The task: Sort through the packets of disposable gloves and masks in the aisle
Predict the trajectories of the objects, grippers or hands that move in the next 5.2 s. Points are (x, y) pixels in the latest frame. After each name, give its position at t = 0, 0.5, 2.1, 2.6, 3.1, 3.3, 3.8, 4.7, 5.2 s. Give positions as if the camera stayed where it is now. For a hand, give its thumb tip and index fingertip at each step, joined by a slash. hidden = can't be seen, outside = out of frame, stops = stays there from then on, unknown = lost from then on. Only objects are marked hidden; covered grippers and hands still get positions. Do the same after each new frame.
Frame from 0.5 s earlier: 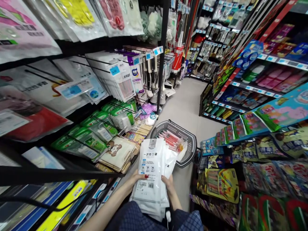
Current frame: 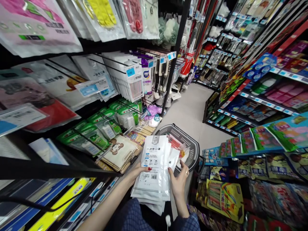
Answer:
stack of white mask packets: (154, 173) (153, 176) hidden hidden (146, 175) (153, 172) (150, 172) (158, 175) (152, 171)
white and blue mask packet: (153, 167) (160, 164) (166, 165) (161, 160) (164, 169) (182, 169) (175, 171) hidden hidden
white and blue mask packet: hidden hidden hidden hidden hidden (154, 168) (148, 165) (157, 167) (154, 163)
left hand: (151, 169)/(152, 161) (150, 162)/(152, 158) unknown
right hand: (170, 168)/(178, 160) (166, 169)/(166, 164) (173, 171)/(173, 172) (161, 175)/(161, 174) (167, 175)/(170, 169) (185, 173)/(186, 170) (174, 175)/(176, 171) (180, 171)/(180, 171) (162, 173)/(162, 170)

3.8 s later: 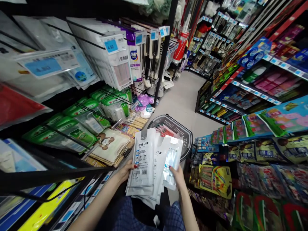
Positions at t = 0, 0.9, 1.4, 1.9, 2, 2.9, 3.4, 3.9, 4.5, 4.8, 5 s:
stack of white mask packets: (146, 166) (155, 168) (148, 165) (145, 165) (143, 165) (145, 164) (150, 163) (143, 165) (148, 165) stops
white and blue mask packet: (143, 159) (153, 160) (150, 157) (156, 157) (157, 158) (160, 156) (186, 155) (158, 162) (192, 158) (175, 161) (167, 163)
white and blue mask packet: hidden hidden hidden hidden hidden (145, 159) (149, 160) (146, 160) (144, 160) (140, 158) (137, 159)
left hand: (137, 167)/(139, 160) (149, 167)/(150, 158) (141, 156)/(148, 155) (145, 167)/(148, 157) (145, 167)/(148, 158) (150, 169)/(153, 160) (146, 169)/(150, 160) (147, 169)/(150, 159) (140, 169)/(143, 161) (137, 170)/(143, 162) (136, 169)/(141, 162)
right hand: (171, 166)/(172, 162) (177, 163)/(177, 163) (159, 166)/(158, 163) (161, 167)/(160, 163) (161, 167)/(160, 163) (165, 165)/(164, 162) (188, 165)/(188, 167) (156, 166)/(157, 165) (189, 160)/(192, 158) (174, 163)/(176, 159) (166, 163)/(166, 157)

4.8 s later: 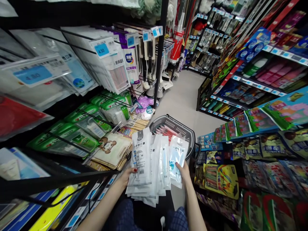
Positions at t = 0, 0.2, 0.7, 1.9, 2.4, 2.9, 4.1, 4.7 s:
stack of white mask packets: (148, 167) (149, 166) (150, 171) (145, 178) (152, 171) (142, 175) (145, 171) (147, 174)
white and blue mask packet: (177, 162) (168, 163) hidden hidden hidden hidden hidden hidden
white and blue mask packet: (140, 160) (137, 161) (145, 162) (160, 162) (170, 166) (157, 173) (170, 168) hidden
white and blue mask packet: hidden hidden hidden hidden (152, 169) hidden hidden (139, 169)
left hand: (137, 172)/(144, 164) (136, 171)/(142, 164) (140, 174)/(146, 164) (147, 167)/(150, 162) (152, 168)/(153, 161) (150, 169)/(151, 163) (135, 168)/(137, 166) (139, 169)/(141, 165)
right hand: (176, 163)/(178, 159) (167, 164)/(167, 158) (164, 168)/(161, 163) (171, 164)/(175, 171) (166, 172)/(165, 179) (160, 170)/(170, 159) (173, 168)/(174, 163) (166, 166)/(163, 166)

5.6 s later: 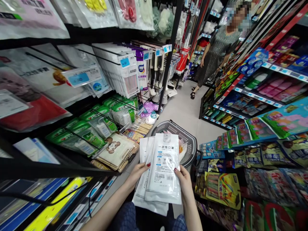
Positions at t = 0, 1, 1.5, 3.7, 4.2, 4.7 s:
stack of white mask packets: (146, 180) (146, 172) (150, 172) (141, 178) (141, 172) (141, 166)
white and blue mask packet: (165, 168) (165, 174) (196, 173) hidden hidden hidden
white and blue mask packet: hidden hidden (145, 171) hidden (147, 179) (152, 176)
left hand: (151, 165)/(153, 164) (151, 166)/(153, 165) (143, 165)/(144, 165) unknown
right hand: (175, 169)/(174, 170) (162, 175)/(179, 161) (197, 172)/(201, 170) (152, 182)/(155, 163) (152, 177)/(159, 163) (157, 171)/(158, 166)

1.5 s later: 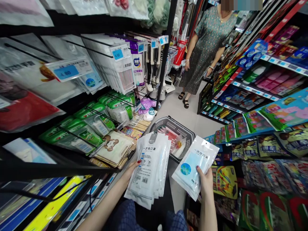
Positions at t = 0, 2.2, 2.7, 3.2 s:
stack of white mask packets: (149, 168) (140, 174) (140, 168) (140, 162)
white and blue mask packet: (145, 167) hidden (147, 175) (151, 172)
right hand: (196, 166)/(200, 164) (152, 178)/(155, 159) (151, 173)/(158, 159) (157, 166)/(157, 161)

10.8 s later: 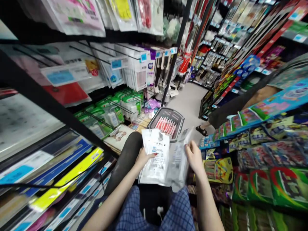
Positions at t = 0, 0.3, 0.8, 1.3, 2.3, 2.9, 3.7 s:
stack of white mask packets: (155, 157) (147, 157) (145, 160) (147, 165) (149, 159) (147, 160) (146, 156)
white and blue mask packet: (179, 160) (162, 163) (161, 164) (191, 153) (163, 160) hidden hidden
white and blue mask packet: hidden hidden hidden (145, 163) (138, 159) (142, 160) (168, 155)
left hand: (156, 156)/(153, 147) (154, 154)/(153, 147) (153, 157)/(152, 149) (147, 160)/(146, 154) (138, 156)/(141, 154) (140, 157)/(140, 152) (142, 148)/(145, 148)
right hand: (184, 146)/(185, 150) (153, 155)/(153, 154) (164, 158)/(164, 156) (199, 150)/(199, 149) (163, 155)/(163, 152) (167, 149)/(166, 150) (173, 149)/(175, 147)

